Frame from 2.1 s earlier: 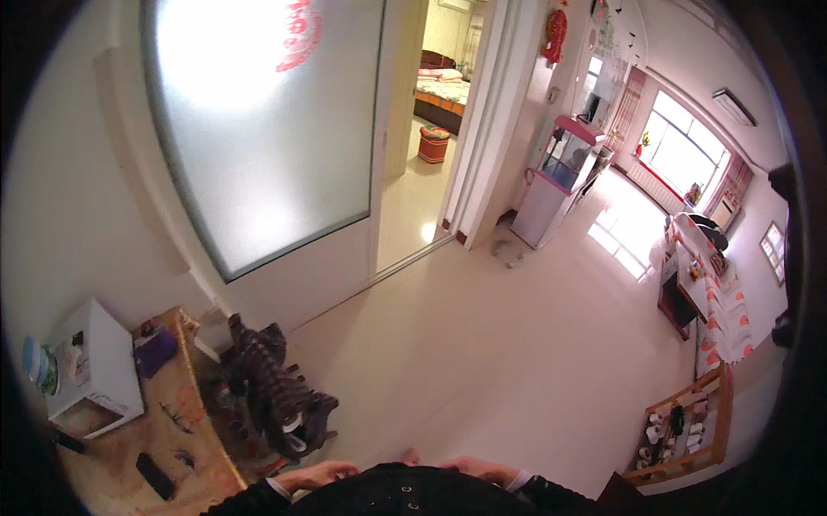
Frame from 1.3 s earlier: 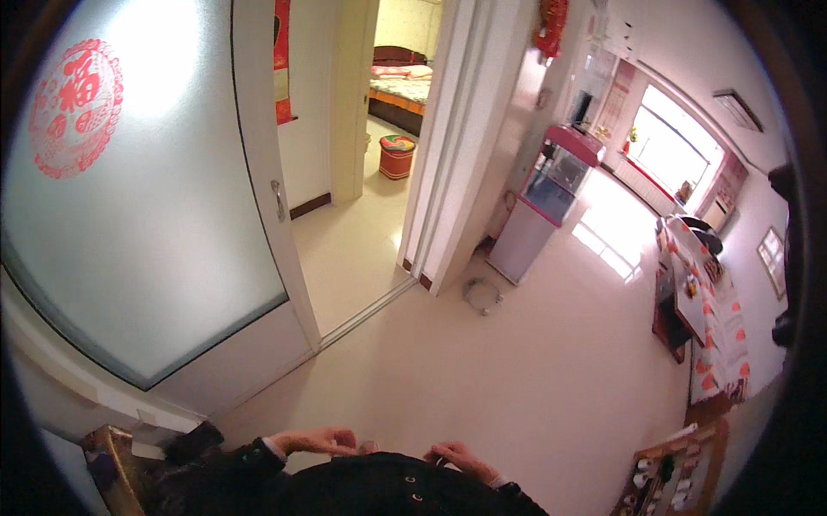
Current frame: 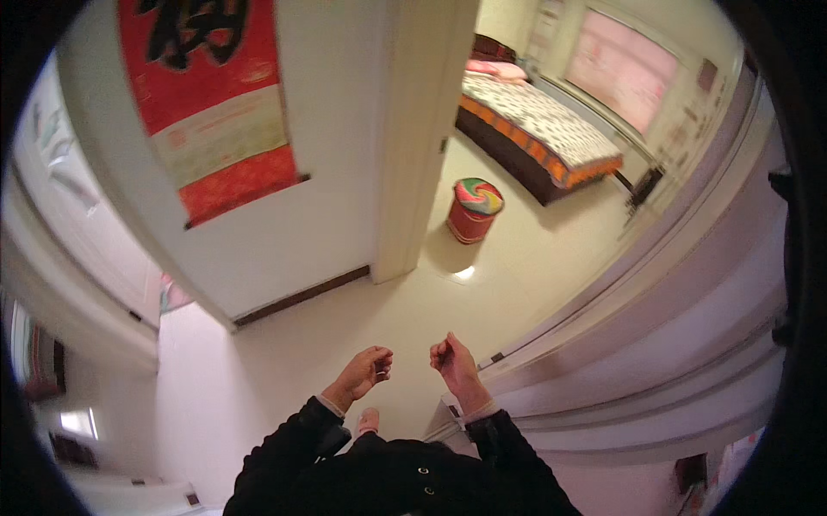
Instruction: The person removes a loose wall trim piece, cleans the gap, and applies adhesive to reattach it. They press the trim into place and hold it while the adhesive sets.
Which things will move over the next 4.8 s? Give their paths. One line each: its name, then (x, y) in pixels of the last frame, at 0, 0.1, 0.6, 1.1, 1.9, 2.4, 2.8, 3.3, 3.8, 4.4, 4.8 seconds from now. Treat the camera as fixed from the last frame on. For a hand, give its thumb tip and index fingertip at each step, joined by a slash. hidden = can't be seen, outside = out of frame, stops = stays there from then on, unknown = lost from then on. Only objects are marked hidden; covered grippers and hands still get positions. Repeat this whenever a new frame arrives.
left hand: (379, 357)/(384, 364) (399, 324)/(403, 331) (380, 256)/(385, 258) (432, 209)/(435, 213) (437, 176)/(438, 180) (437, 198)/(437, 201) (441, 199)/(438, 202) (453, 202)/(448, 208) (471, 222)/(467, 228) (457, 225)/(457, 231) (434, 171)/(428, 175)
right hand: (448, 343)/(442, 357) (462, 307)/(456, 320) (480, 223)/(476, 231) (520, 201)/(517, 203) (511, 154)/(512, 156) (476, 145)/(477, 147) (452, 139)/(455, 143) (456, 163)/(460, 166) (459, 190)/(463, 194) (444, 185)/(447, 188) (442, 134)/(440, 135)

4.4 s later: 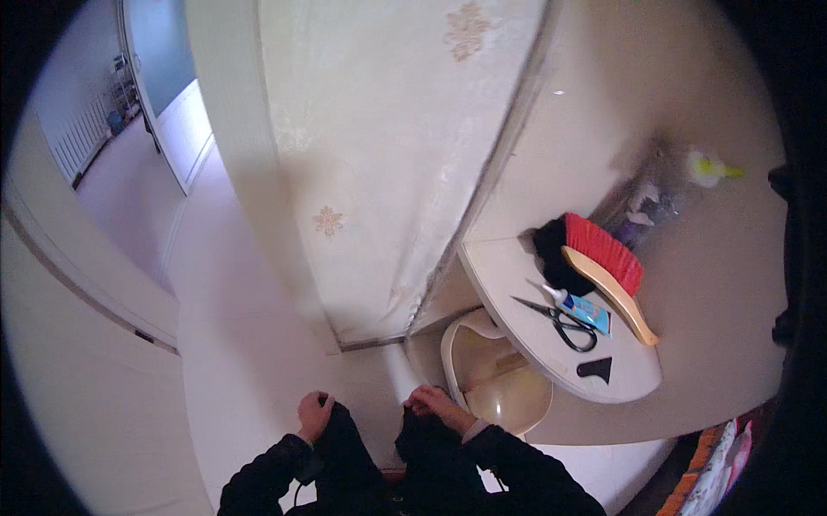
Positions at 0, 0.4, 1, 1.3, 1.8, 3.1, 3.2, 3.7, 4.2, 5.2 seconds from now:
left hand: (333, 398)/(326, 396) (375, 310)/(369, 296) (419, 256)/(398, 215) (313, 242)/(309, 204) outside (128, 409)/(133, 386) (123, 388)/(133, 364) (231, 359)/(254, 323) (202, 484)/(228, 466) outside
right hand: (415, 392)/(409, 400) (508, 359)/(508, 354) (589, 336)/(592, 323) (486, 428)/(482, 421) (568, 409)/(545, 408) (385, 499)/(376, 494) outside outside outside (412, 470)/(399, 471)

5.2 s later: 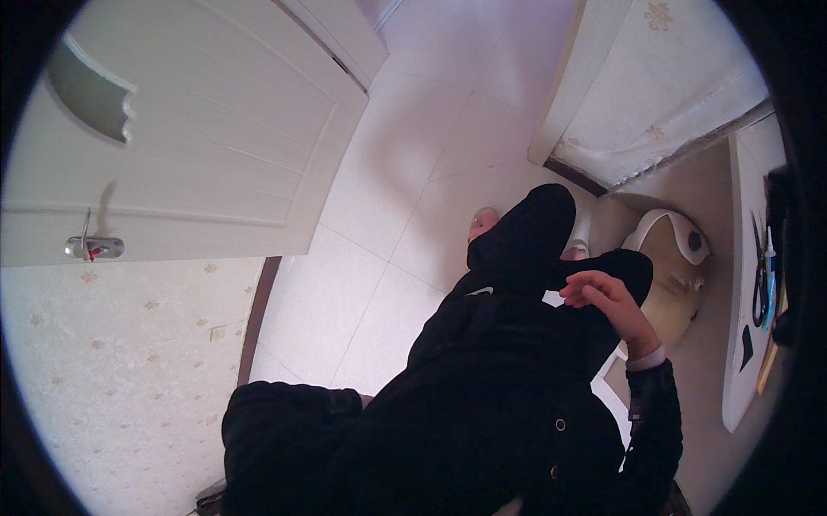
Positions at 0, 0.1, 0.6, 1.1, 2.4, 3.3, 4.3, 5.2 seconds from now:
left hand: (412, 423)/(422, 412) (415, 424)/(424, 413) (407, 417)/(414, 405) (406, 405)/(412, 390) (376, 93)/(389, 75) (694, 30)/outside unknown
right hand: (586, 285)/(570, 280) (587, 285)/(570, 280) (584, 292)/(569, 287) (580, 299)/(566, 294) (627, 252)/(615, 241) (743, 76)/(740, 65) unknown

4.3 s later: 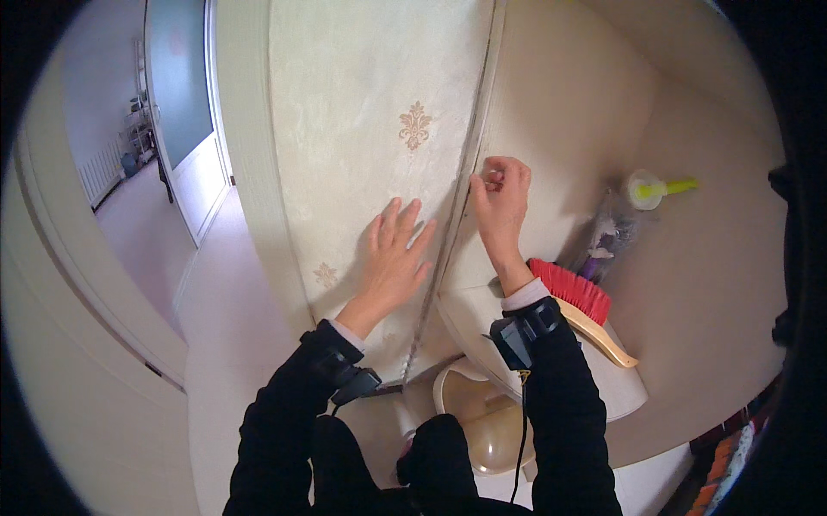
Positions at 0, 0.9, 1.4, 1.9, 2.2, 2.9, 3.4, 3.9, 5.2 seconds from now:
clear adhesive tape strip: (447, 240) (447, 240) (447, 240) (447, 240) (447, 240) (447, 240) (437, 280) (434, 272) (531, 160)
left hand: (426, 265)/(433, 224) (458, 231)/(454, 204) (451, 224)/(441, 222) (449, 239)/(437, 241) (436, 244)/(432, 249) (420, 261)/(423, 260) (421, 262)/(427, 261) (417, 263)/(426, 261) (458, 273)/(439, 260)
right hand: (477, 179)/(486, 166) (468, 205)/(469, 205) (450, 253)/(453, 250) (447, 264)/(453, 262) (446, 264)/(452, 264) (448, 273)/(448, 277) (441, 275)/(444, 280) (449, 272)/(448, 272) (626, 193)/(616, 202)

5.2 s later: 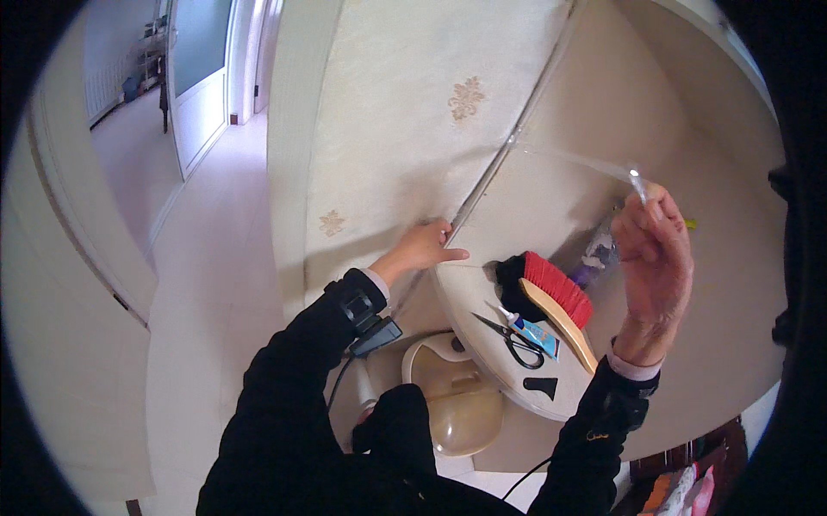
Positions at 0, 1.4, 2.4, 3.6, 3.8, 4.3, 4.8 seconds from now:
clear adhesive tape strip: (588, 161) (511, 341) (389, 281) (395, 316) (401, 318) (405, 321) (400, 318)
left hand: (462, 250)/(444, 233) (478, 259)/(466, 268) (348, 289)/(357, 292) (360, 310)/(368, 312) (363, 313)/(371, 316) (370, 318)/(377, 321) (364, 316)/(371, 318)
right hand: (656, 210)/(645, 215) (473, 311)/(470, 312) (530, 142)/(538, 136) (567, 141)/(559, 139) (539, 147)/(544, 138) (526, 141)/(533, 136) (528, 164)/(531, 152)

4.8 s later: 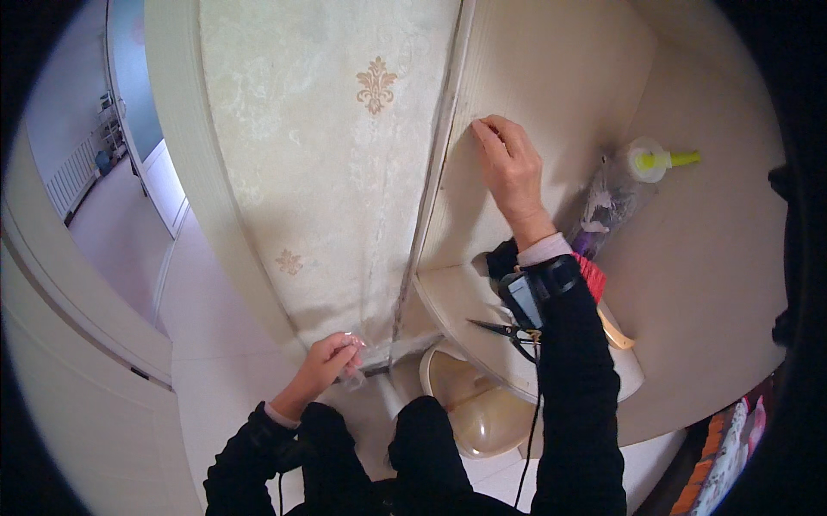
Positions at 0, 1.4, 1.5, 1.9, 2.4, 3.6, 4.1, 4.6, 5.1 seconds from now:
clear adhesive tape strip: (375, 353) (381, 352) (382, 352) (380, 351) (378, 352) (378, 355) (381, 362) (386, 422) (403, 436)
left hand: (352, 347)/(362, 347) (358, 349)/(367, 348) (357, 349)/(367, 349) (356, 352)/(366, 350) (353, 351)/(363, 353) (353, 352)/(361, 352) (370, 353)/(386, 343) (376, 398)/(402, 399) (398, 444)/(406, 427)
right hand: (484, 138)/(482, 123) (469, 108)/(469, 98) (472, 107)/(474, 96) (477, 107)/(477, 101) (486, 124)/(489, 112) (480, 149)/(481, 145) (393, 371)/(389, 346) (412, 413)/(409, 405) (422, 438)/(421, 426)

